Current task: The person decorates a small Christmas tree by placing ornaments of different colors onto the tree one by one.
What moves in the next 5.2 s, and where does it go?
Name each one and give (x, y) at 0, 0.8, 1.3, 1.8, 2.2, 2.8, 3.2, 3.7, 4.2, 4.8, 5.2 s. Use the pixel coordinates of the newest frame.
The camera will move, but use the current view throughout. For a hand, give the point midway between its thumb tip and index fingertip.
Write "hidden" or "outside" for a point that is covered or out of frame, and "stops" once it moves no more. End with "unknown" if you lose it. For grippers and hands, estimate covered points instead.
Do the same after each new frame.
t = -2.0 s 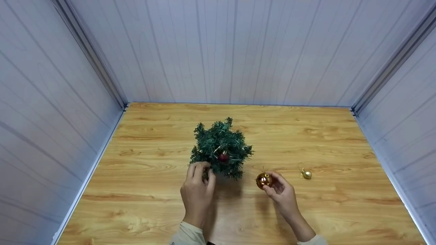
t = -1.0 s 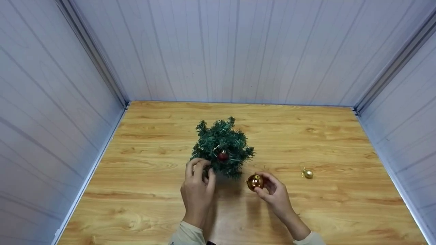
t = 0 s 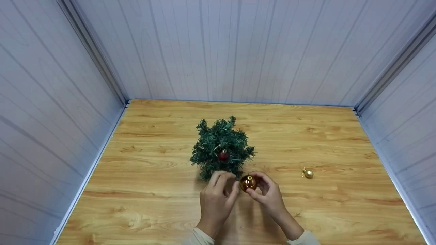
large orange-gold ball ornament: (248, 183) (247, 186) (242, 194) (241, 193) (240, 195) (240, 191) (240, 191) (239, 187) (238, 184) stops
right hand: (246, 180) (242, 184) (237, 192) (235, 189) (237, 184) (238, 182) (238, 180) (238, 177) (239, 173) (242, 169) (240, 169)

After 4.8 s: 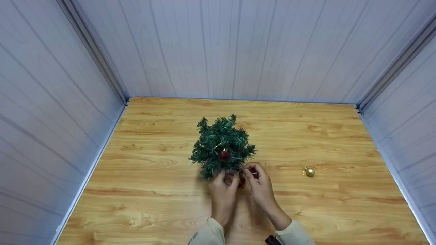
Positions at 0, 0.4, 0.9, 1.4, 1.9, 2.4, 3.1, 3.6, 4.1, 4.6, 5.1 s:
left hand: (234, 173) (231, 173) (231, 173) (230, 176) (230, 177) (225, 178) (200, 171) stops
right hand: (242, 168) (241, 167) (241, 168) (237, 170) (237, 173) (242, 172) (295, 167) (304, 168) (306, 169) stops

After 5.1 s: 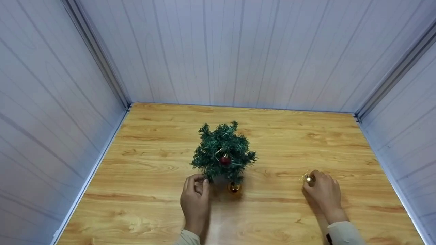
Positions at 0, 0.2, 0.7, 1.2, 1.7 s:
small pale gold ball ornament: (310, 180) (309, 180) (307, 181) (301, 184) (297, 183)
right hand: (307, 178) (306, 180) (303, 181) (299, 183) (294, 183)

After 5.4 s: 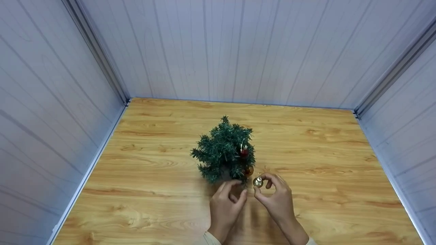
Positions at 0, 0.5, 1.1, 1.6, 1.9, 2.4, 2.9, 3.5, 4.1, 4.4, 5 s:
small pale gold ball ornament: (258, 182) (254, 185) (250, 188) (247, 189) (247, 189) (248, 190) (246, 192) (243, 197) (241, 193) (240, 191) (237, 187)
left hand: (241, 185) (240, 183) (241, 183) (243, 186) (242, 186) (240, 186) (238, 186) (238, 186) (235, 183) (234, 181) (232, 174)
right hand: (256, 182) (252, 184) (248, 188) (245, 189) (245, 189) (244, 190) (242, 192) (238, 196) (236, 188) (236, 183) (240, 178)

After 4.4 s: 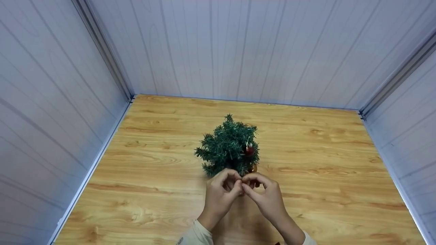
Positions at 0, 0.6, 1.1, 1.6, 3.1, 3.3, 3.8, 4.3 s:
small pale gold ball ornament: (243, 189) (240, 186) (242, 182) (243, 179) (234, 182) stops
left hand: (237, 179) (235, 172) (235, 167) (233, 165) (223, 175) (217, 176) (216, 176) (210, 174)
right hand: (239, 181) (243, 176) (244, 169) (244, 165) (256, 173) (261, 175) (265, 177) (267, 176)

